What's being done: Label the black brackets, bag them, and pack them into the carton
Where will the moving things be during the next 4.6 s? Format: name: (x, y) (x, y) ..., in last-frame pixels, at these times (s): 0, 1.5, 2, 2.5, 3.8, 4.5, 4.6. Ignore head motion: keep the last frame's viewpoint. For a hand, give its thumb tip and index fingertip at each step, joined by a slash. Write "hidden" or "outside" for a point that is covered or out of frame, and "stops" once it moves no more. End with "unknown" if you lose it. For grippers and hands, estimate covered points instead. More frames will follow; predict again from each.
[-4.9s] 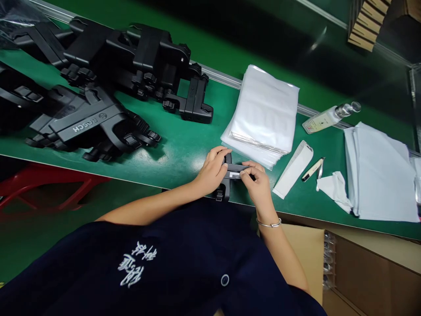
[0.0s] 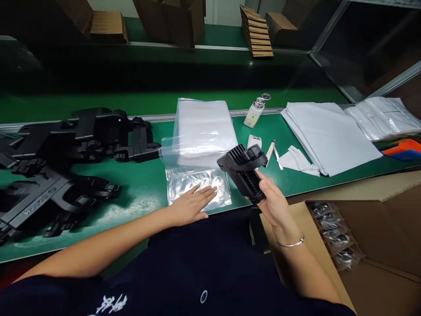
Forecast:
black plastic bracket: (245, 172) hidden (219, 186) (215, 205) hidden (188, 189) (189, 196)
clear plastic bag: (196, 174) (190, 170) (188, 165) (190, 167) (221, 205) (191, 196) (195, 202)
left hand: (210, 210)/(218, 191) (201, 179)/(198, 182) (190, 178)/(191, 183) (202, 185)/(200, 188) (231, 204)/(248, 192) (193, 197)/(182, 151) (192, 204)/(183, 157)

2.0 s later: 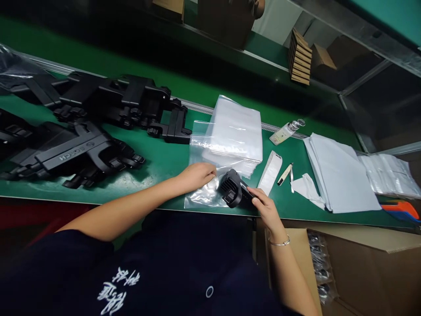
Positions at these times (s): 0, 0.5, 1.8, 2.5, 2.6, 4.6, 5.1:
black plastic bracket: (237, 191) (234, 209) hidden (224, 188) (224, 196) hidden hidden
clear plastic bag: (214, 162) (213, 164) (252, 213) (225, 195) (228, 202) hidden hidden
left hand: (212, 175)/(211, 180) (219, 185)/(216, 187) (264, 216)/(278, 208) (220, 196)/(224, 150) (218, 203)/(228, 157) outside outside
right hand: (252, 198)/(246, 189) (254, 209)/(244, 200) unknown

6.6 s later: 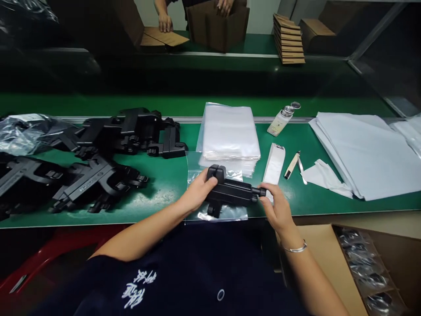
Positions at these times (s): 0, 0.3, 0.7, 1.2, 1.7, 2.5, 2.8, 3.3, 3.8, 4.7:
black plastic bracket: (229, 191) (234, 197) (228, 201) (208, 194) (205, 185) (210, 181) (209, 177) (205, 175) (196, 161) (224, 185)
left hand: (219, 177)/(220, 173) (223, 222)/(222, 184) (211, 218)/(214, 188) (195, 185)/(200, 170) (183, 188)/(189, 168) (187, 165)/(199, 162) (187, 175)/(195, 162) (182, 170)/(191, 159) (166, 145)/(188, 149) (214, 185)/(222, 157)
right hand: (259, 199)/(256, 185) (249, 206)/(250, 184) (247, 208)/(250, 182) (243, 200)/(246, 203) (241, 186)/(239, 194) (237, 180)/(238, 176) (239, 173)/(239, 176) (234, 173)/(237, 171) (209, 204)/(204, 191) (249, 184)/(239, 179)

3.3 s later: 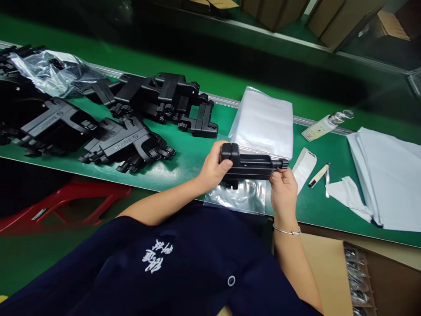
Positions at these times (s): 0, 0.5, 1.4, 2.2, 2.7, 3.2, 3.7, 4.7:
black plastic bracket: (247, 166) (236, 148) (266, 181) (252, 184) (236, 182) (236, 176) (240, 167) (240, 167)
white label backing strip: (303, 169) (303, 169) (303, 169) (303, 169) (303, 169) (293, 178) (290, 192) (281, 197)
small white label: hidden hidden hidden hidden hidden hidden (319, 167) (333, 157)
left hand: (230, 155)/(231, 145) (208, 124)/(225, 134) (263, 180)/(271, 152) unknown
right hand: (272, 171)/(273, 168) (244, 195)/(241, 181) (287, 185)/(270, 177) (280, 185)/(268, 184) (237, 196)/(250, 185) (316, 161)/(316, 157) (309, 185)/(313, 175) (316, 171)/(326, 163)

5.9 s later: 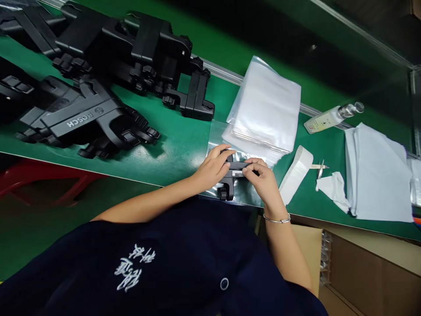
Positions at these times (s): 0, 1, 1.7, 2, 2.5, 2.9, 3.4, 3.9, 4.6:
black plastic bracket: (234, 172) (238, 172) (256, 179) (294, 181) (326, 194) (334, 208) (320, 229) (288, 204) (257, 179)
clear plastic bag: (234, 169) (234, 169) (232, 169) (232, 171) (231, 167) (233, 169) (221, 148) (220, 148) (217, 145)
small white label: (237, 174) (239, 174) (251, 179) (280, 180) (292, 192) (302, 203) (314, 216) (288, 198) (259, 179)
left hand: (228, 164)/(236, 153) (230, 183)/(236, 178) (210, 154)/(214, 156) (230, 178)/(234, 176) (245, 202)/(255, 185) (247, 199)/(258, 189) (235, 174)/(232, 176) (225, 169)/(226, 172) (236, 176)/(230, 181)
right hand: (243, 169)/(244, 176) (250, 178)/(248, 162) (263, 187)/(262, 177) (290, 193)/(291, 182) (315, 197)/(305, 179) (327, 206)/(306, 185) (318, 233)/(322, 210) unknown

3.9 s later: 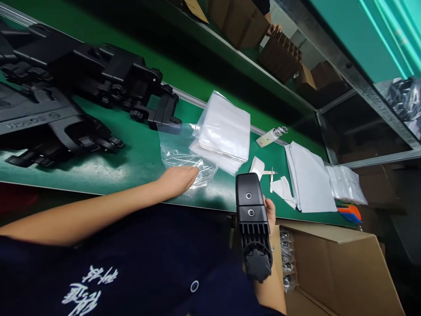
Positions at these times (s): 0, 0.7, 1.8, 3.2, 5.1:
black plastic bracket: (233, 191) (217, 178) hidden (235, 220) hidden
clear plastic bag: (187, 158) (183, 153) (219, 182) (238, 210) hidden
small white label: (243, 193) (221, 181) hidden hidden hidden
left hand: (192, 176)/(193, 179) (200, 179)/(195, 183) (248, 225)/(241, 222) (225, 220)/(253, 195) outside

